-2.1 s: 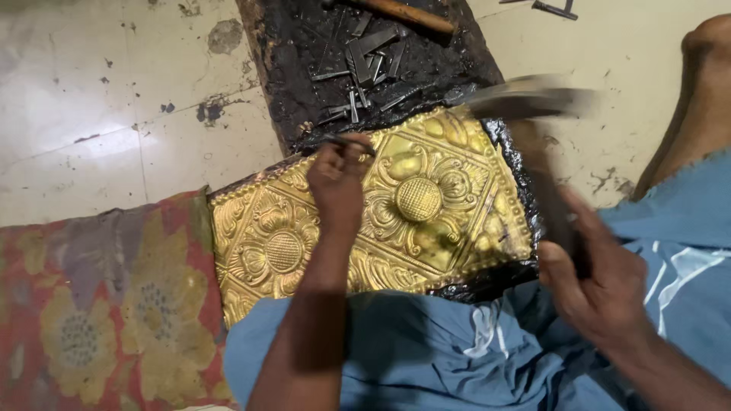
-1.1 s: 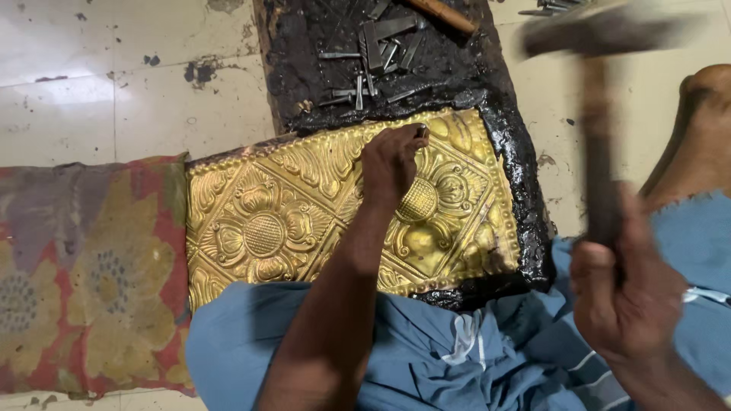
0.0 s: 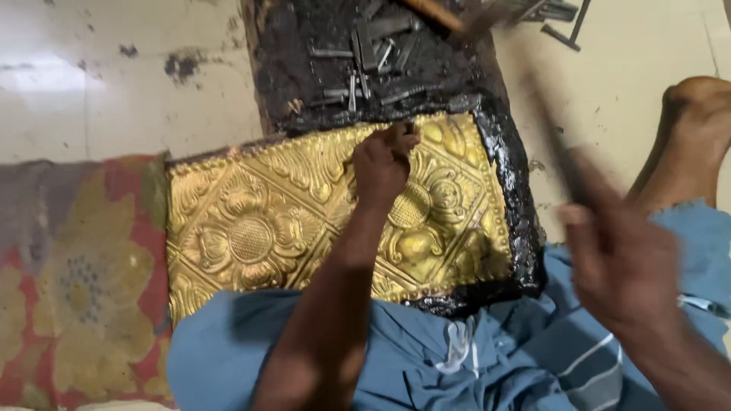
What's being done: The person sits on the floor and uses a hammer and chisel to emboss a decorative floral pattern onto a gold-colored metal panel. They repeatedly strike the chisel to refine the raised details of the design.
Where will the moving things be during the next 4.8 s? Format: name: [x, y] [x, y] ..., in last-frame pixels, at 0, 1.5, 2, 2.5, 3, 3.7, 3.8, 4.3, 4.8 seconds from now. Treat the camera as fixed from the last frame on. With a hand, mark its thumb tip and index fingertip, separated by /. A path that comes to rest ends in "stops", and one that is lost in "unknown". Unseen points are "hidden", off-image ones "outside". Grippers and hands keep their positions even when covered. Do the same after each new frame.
wooden-handled hammer with dark grip: [543, 114] [544, 121] [702, 193] [483, 145] [576, 112] [542, 122] [697, 154] [577, 120] [621, 125]
small steel chisel: [408, 131] [420, 125] [416, 137] [412, 128] [418, 130] [419, 128] [424, 132] [411, 121] [419, 126]
left hand: [411, 138]/[414, 131] [420, 132]/[418, 124] [418, 136]/[418, 140] [421, 132]/[420, 124] [412, 127]/[412, 131] [420, 128]/[415, 127] [421, 128]/[422, 132] [419, 119]/[415, 119] [422, 131]/[421, 130]
right hand: [563, 215]/[580, 167] [580, 220]/[594, 178] [579, 219]/[584, 209] [530, 208]/[534, 154] [573, 208]/[600, 154] [565, 205]/[584, 148] [604, 198]/[645, 131] [583, 229]/[610, 179] [577, 228]/[607, 173]

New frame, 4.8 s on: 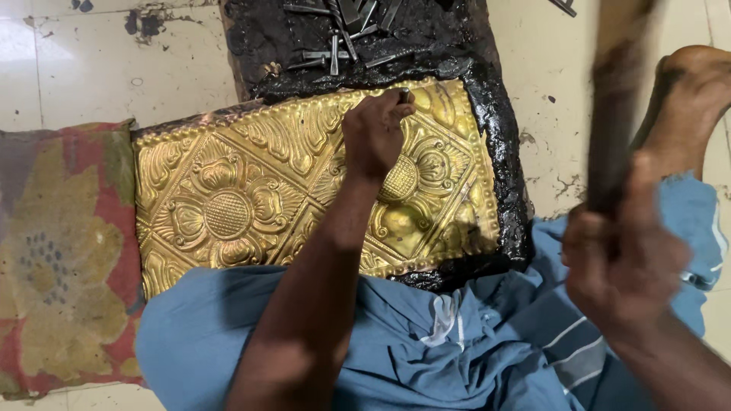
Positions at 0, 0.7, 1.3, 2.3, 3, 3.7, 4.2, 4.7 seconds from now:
wooden-handled hammer with dark grip: [617, 103] [669, 119] [490, 118] [483, 137] [562, 136] [701, 135] [469, 124] [593, 183]
small steel chisel: [404, 99] [406, 100] [406, 110] [404, 117] [418, 104] [408, 99] [409, 100] [464, 173]
left hand: [407, 105]/[406, 104] [405, 102]/[407, 106] [413, 94]/[410, 96] [405, 107]/[407, 104] [415, 99]/[418, 99] [404, 101]/[409, 105] [414, 94]/[410, 88] [459, 160]/[467, 151]
right hand: [565, 206]/[601, 152] [593, 206]/[645, 147] [537, 209]/[535, 156] [521, 221]/[528, 173] [569, 213]/[598, 163] [609, 190]/[643, 139] [521, 211]/[523, 160] [594, 263]/[607, 225]

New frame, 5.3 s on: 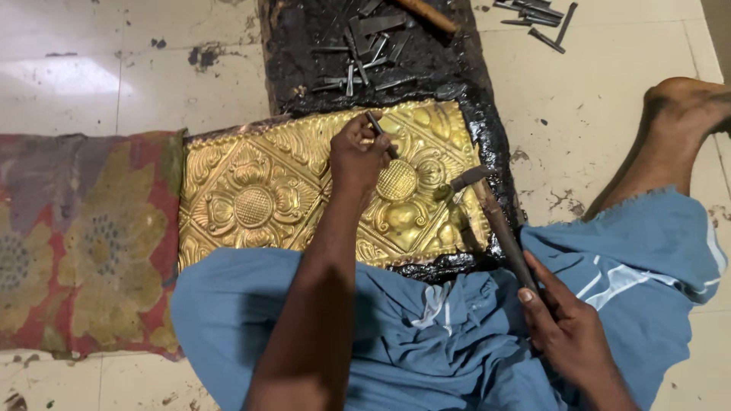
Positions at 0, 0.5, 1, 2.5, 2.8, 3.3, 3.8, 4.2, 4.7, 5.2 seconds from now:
wooden-handled hammer with dark grip: [500, 228] [498, 153] [428, 114] [438, 118] [441, 116] [472, 95] [499, 99] [428, 137] [476, 97] [460, 134]
small steel chisel: [378, 130] [393, 124] [396, 118] [397, 122] [397, 126] [395, 131] [394, 129] [394, 128] [394, 124] [397, 136]
left hand: [384, 140]/[380, 121] [396, 126]/[398, 114] [398, 122]/[401, 116] [403, 118]/[403, 116] [401, 128]/[404, 125] [398, 123]/[398, 123] [397, 130]/[402, 133] [393, 129]/[401, 128] [395, 127]/[399, 126] [395, 141]/[397, 129]
right hand: [519, 294]/[528, 258] [518, 232]/[530, 184] [479, 183]/[471, 134] [497, 190]/[487, 146] [492, 184]/[473, 145] [516, 189]/[502, 154] [491, 192]/[482, 142] [509, 177]/[493, 156] [516, 181]/[507, 142] [494, 193]/[489, 153]

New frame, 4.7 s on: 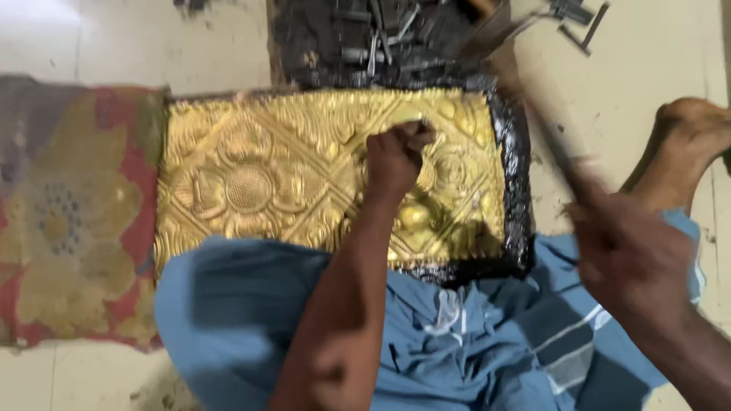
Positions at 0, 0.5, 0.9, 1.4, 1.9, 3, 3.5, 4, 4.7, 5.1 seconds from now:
wooden-handled hammer with dark grip: [537, 120] [510, 156] [478, 155] [577, 133] [477, 173] [633, 135] [520, 146] [498, 132] [478, 148] [489, 134]
small steel chisel: [420, 129] [417, 140] [415, 143] [416, 144] [414, 147] [425, 127] [424, 122] [421, 129] [418, 127] [422, 116]
left hand: [422, 133]/[425, 131] [415, 146]/[418, 133] [423, 136]/[418, 132] [410, 154]/[414, 147] [412, 146]/[408, 136] [424, 130]/[428, 123] [424, 127]/[425, 126] [414, 126]/[424, 116] [419, 123]/[425, 113] [421, 119]/[428, 109]
right hand: [564, 213]/[567, 174] [539, 222]/[541, 181] [538, 242]/[536, 197] [568, 223]/[577, 207] [544, 252]/[536, 208] [580, 221]/[597, 174] [545, 219]/[547, 181] [546, 207]/[545, 172] [541, 229]/[533, 188] [535, 210]/[537, 168]

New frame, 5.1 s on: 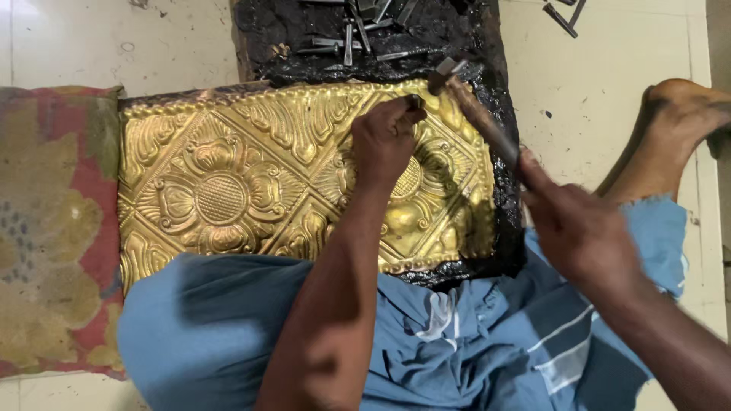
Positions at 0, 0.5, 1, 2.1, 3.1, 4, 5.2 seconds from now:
wooden-handled hammer with dark grip: [485, 126] [598, 115] [524, 138] [502, 139] [632, 136] [526, 141] [484, 176]
small steel chisel: [413, 105] [412, 108] [415, 117] [413, 116] [408, 130] [407, 132] [403, 143]
left hand: [412, 109]/[419, 98] [411, 118]/[414, 111] [409, 123]/[410, 119] [412, 121]/[418, 113] [411, 129]/[414, 128] [407, 124]/[411, 126] [395, 150]/[406, 143]
right hand: [535, 207]/[537, 163] [561, 205]/[571, 172] [534, 204]/[538, 151] [548, 200]/[555, 162] [575, 221]/[594, 170] [555, 218]/[558, 174] [543, 239]/[564, 204]

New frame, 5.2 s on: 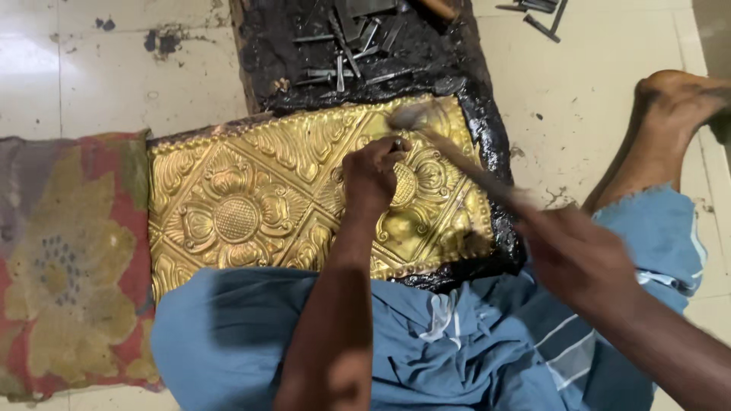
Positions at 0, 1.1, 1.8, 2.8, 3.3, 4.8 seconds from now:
wooden-handled hammer with dark grip: [468, 169] [500, 156] [468, 145] [547, 132] [468, 140] [544, 126]
small steel chisel: [397, 146] [400, 122] [404, 121] [405, 126] [398, 126] [403, 132]
left hand: [390, 154]/[400, 146] [399, 124]/[405, 114] [406, 120]/[407, 113] [402, 124]/[403, 121] [396, 122]/[398, 119] [396, 141]/[406, 135]
right hand: [530, 223]/[544, 188] [535, 233]/[547, 191] [524, 225]/[519, 181] [549, 205]/[558, 172] [520, 213]/[519, 173] [557, 213]/[564, 178]

